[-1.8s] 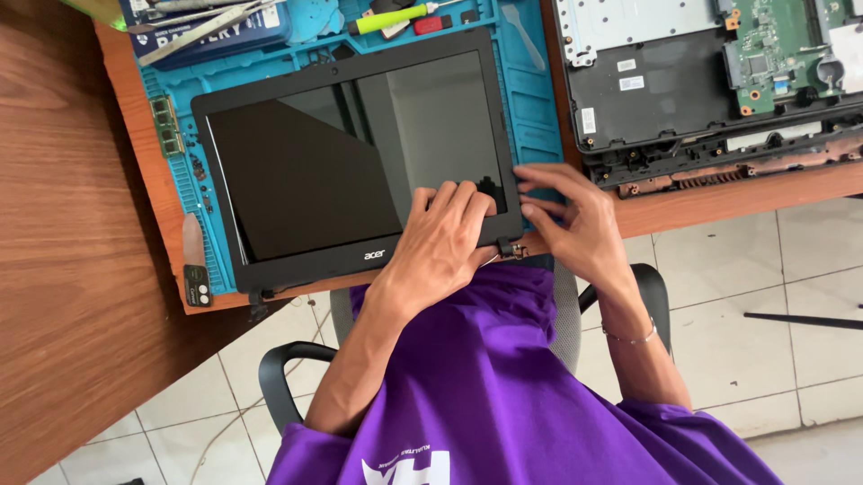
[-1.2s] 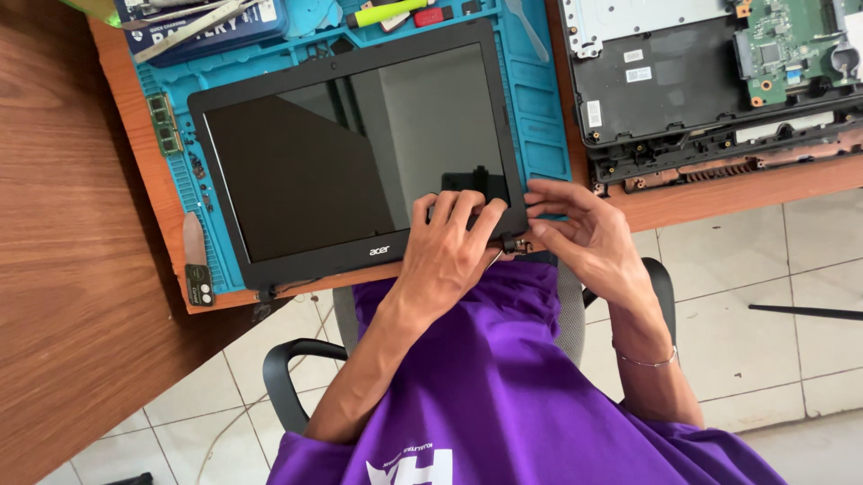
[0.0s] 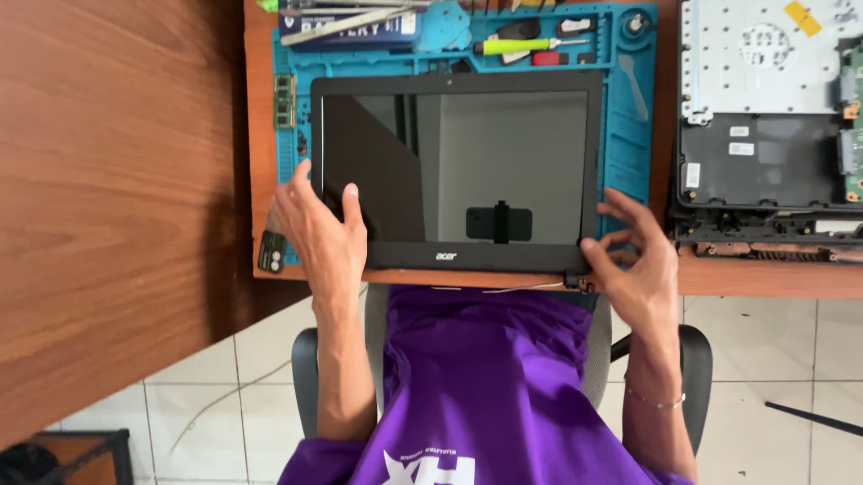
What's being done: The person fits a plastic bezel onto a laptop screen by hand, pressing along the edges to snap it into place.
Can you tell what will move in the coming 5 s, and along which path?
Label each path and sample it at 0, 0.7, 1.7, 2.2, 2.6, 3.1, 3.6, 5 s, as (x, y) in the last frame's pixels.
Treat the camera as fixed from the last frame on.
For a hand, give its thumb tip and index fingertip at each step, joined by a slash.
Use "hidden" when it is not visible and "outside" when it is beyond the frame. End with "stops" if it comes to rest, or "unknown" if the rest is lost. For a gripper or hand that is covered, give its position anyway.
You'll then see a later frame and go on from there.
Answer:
black Acer laptop screen with bezel: (454, 171) (449, 126) (447, 112) (448, 116) (446, 115) (445, 115) (446, 117) (447, 122)
left hand: (353, 189)/(305, 162) (349, 162)/(309, 143) (551, 221)/(556, 186) (556, 229)/(567, 187) (552, 226)/(569, 189) stops
right hand: (587, 244)/(608, 190) (587, 205)/(619, 149) (609, 228)/(617, 186) (608, 228)/(624, 184) (598, 230)/(615, 184) (597, 214)/(603, 175) (597, 213)/(605, 173) (603, 200)/(599, 178)

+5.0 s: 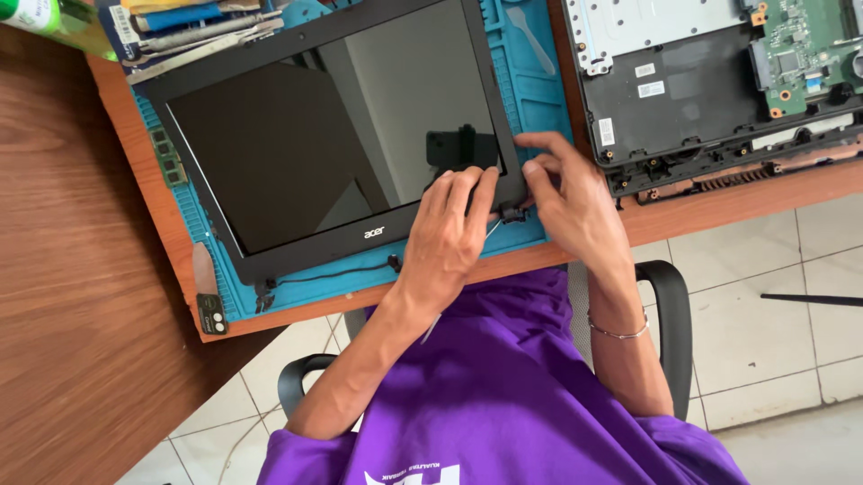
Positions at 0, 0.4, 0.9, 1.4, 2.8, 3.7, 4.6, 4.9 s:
black Acer laptop screen with bezel: (340, 131) (338, 129) (336, 127) (334, 121) (338, 113) stops
left hand: (479, 209)/(492, 168) (490, 209)/(492, 168) (478, 223)/(476, 173) (466, 125)/(492, 80) (501, 115)/(504, 101) (479, 44)/(504, 34) (487, 107)/(507, 94) (510, 110)/(509, 94)
right hand: (531, 165)/(523, 141) (518, 150)/(521, 138) (490, 130)/(524, 133) (497, 129)/(527, 130) (498, 137)/(526, 136) (494, 121)/(522, 127) (501, 129)/(519, 133) (499, 133)/(520, 134)

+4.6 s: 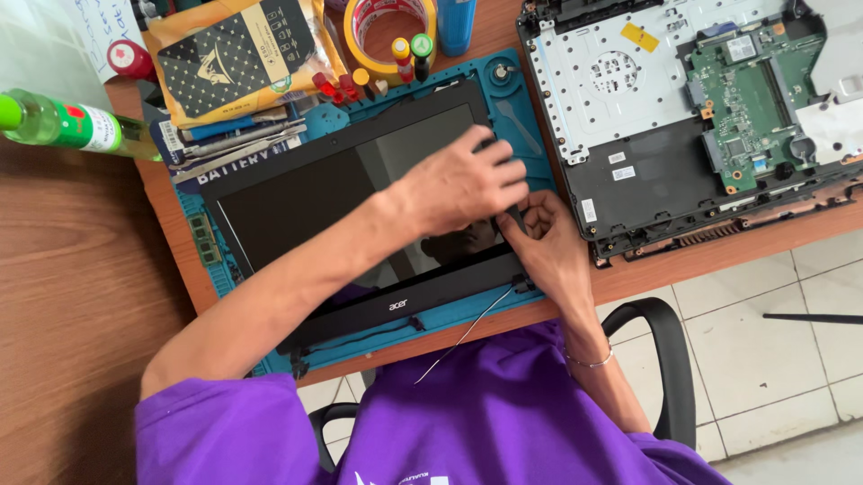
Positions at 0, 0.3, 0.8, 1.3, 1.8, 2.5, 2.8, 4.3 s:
left hand: (489, 201)/(505, 191) (509, 204)/(506, 191) (487, 208)/(512, 189) (475, 210)/(508, 187) (486, 202)/(515, 151) (469, 229)/(482, 196) (467, 231)/(482, 196) (462, 232)/(480, 192)
right hand: (501, 215)/(517, 217) (500, 218)/(517, 217) (499, 215)/(516, 216) (499, 217)/(515, 217) (497, 217)/(520, 220) (494, 218)/(513, 212) (492, 214)/(508, 194) (490, 211)/(510, 208)

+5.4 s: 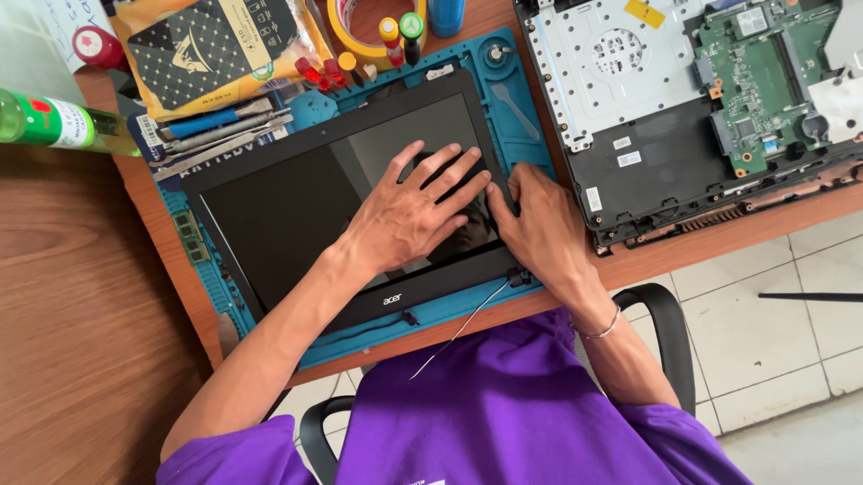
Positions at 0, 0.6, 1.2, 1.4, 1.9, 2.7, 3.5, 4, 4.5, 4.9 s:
black Acer laptop screen with bezel: (356, 207) (359, 207) (355, 207) (370, 215) (385, 212) (356, 226) (354, 233) (349, 240) (349, 232) (349, 231)
left hand: (464, 221)/(484, 177) (465, 221)/(484, 176) (464, 219)/(481, 172) (445, 219)/(454, 184) (294, 330)/(279, 306) (341, 352)/(306, 335) (309, 327)/(291, 341) (267, 309)/(228, 294) (236, 296)/(201, 282) (227, 275)/(200, 284)
right hand: (491, 186)/(517, 195) (493, 188)/(519, 199) (493, 185)/(517, 195) (500, 191)/(527, 203) (499, 201)/(528, 206) (482, 202)/(515, 198) (495, 224)/(517, 211) (432, 233)/(434, 200) (283, 252)/(249, 222) (237, 247)/(196, 192)

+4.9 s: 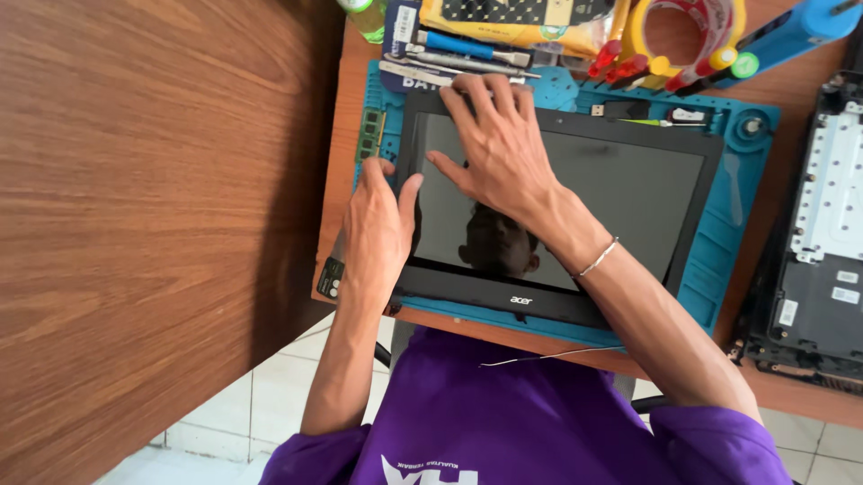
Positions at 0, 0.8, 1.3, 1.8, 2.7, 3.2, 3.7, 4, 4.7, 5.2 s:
left hand: (416, 176)/(385, 168) (429, 175)/(394, 180) (424, 176)/(390, 174) (415, 172)/(393, 168) (415, 158)/(401, 149) (412, 134)/(405, 124) (411, 138)/(404, 110) (410, 126)/(412, 89) (421, 111)/(412, 81) (437, 116)/(401, 104)
right hand: (435, 157)/(450, 90) (434, 171)/(453, 90) (426, 160)/(450, 88) (427, 161)/(450, 90) (429, 160)/(451, 93) (445, 139)/(448, 97) (450, 120)/(458, 94) (463, 114)/(458, 91) (452, 118)/(457, 92) (446, 123)/(451, 94)

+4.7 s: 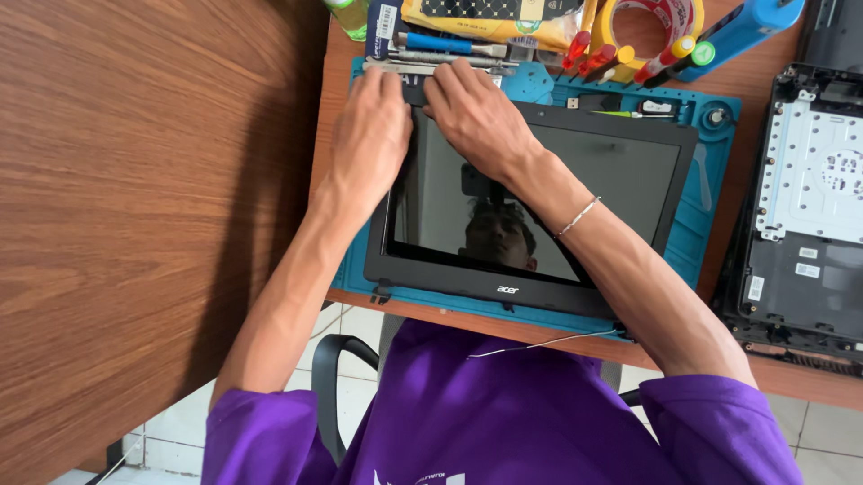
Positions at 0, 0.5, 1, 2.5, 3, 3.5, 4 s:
left hand: (403, 108)/(393, 79) (418, 113)/(382, 101) (418, 95)/(382, 108) (414, 107)/(407, 71) (412, 124)/(399, 91) (412, 128)/(402, 96) (421, 127)/(404, 87)
right hand: (433, 114)/(438, 89) (427, 119)/(432, 90) (424, 120)/(431, 93) (478, 123)/(489, 98) (480, 138)/(493, 104) (485, 140)/(498, 114) (459, 137)/(460, 108)

